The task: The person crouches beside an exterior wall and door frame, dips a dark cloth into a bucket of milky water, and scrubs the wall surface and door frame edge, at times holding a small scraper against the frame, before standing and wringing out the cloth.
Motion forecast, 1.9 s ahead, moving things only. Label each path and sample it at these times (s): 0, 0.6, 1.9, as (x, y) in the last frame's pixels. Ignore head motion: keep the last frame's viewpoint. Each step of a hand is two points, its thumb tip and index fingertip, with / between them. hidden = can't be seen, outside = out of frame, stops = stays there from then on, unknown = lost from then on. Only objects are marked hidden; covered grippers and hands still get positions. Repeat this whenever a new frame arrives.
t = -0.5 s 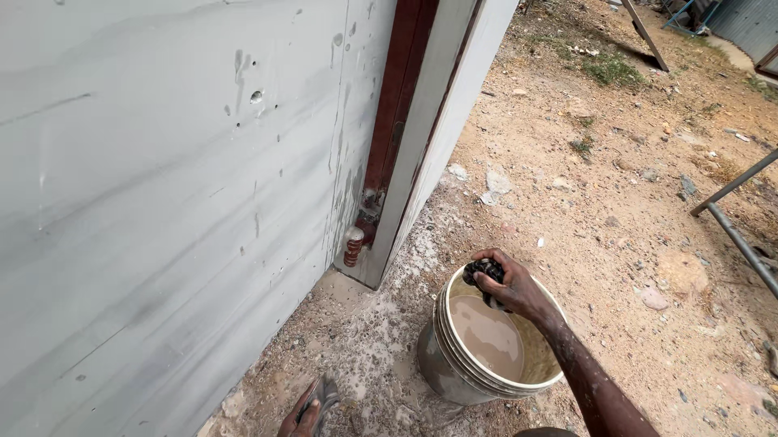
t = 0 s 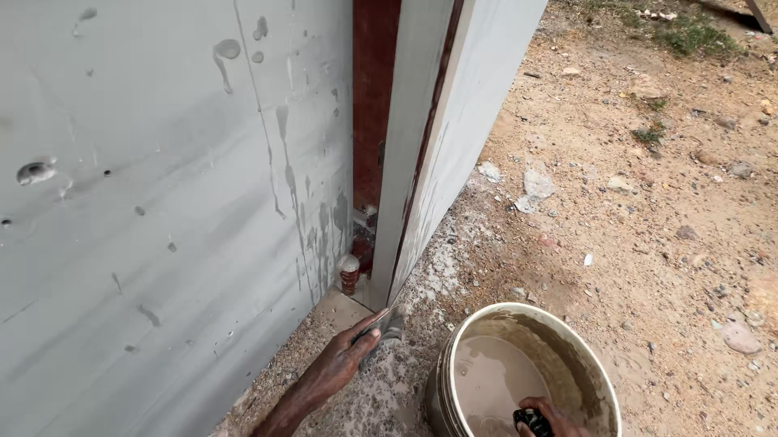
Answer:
dark wet cloth: (532, 421) outside hidden
small flat gray scraper: (383, 329) (449, 358) outside
left hand: (373, 331)/(381, 315) (436, 368)/(425, 352) unknown
right hand: (515, 409)/(519, 389) (553, 389)/(518, 400) unknown

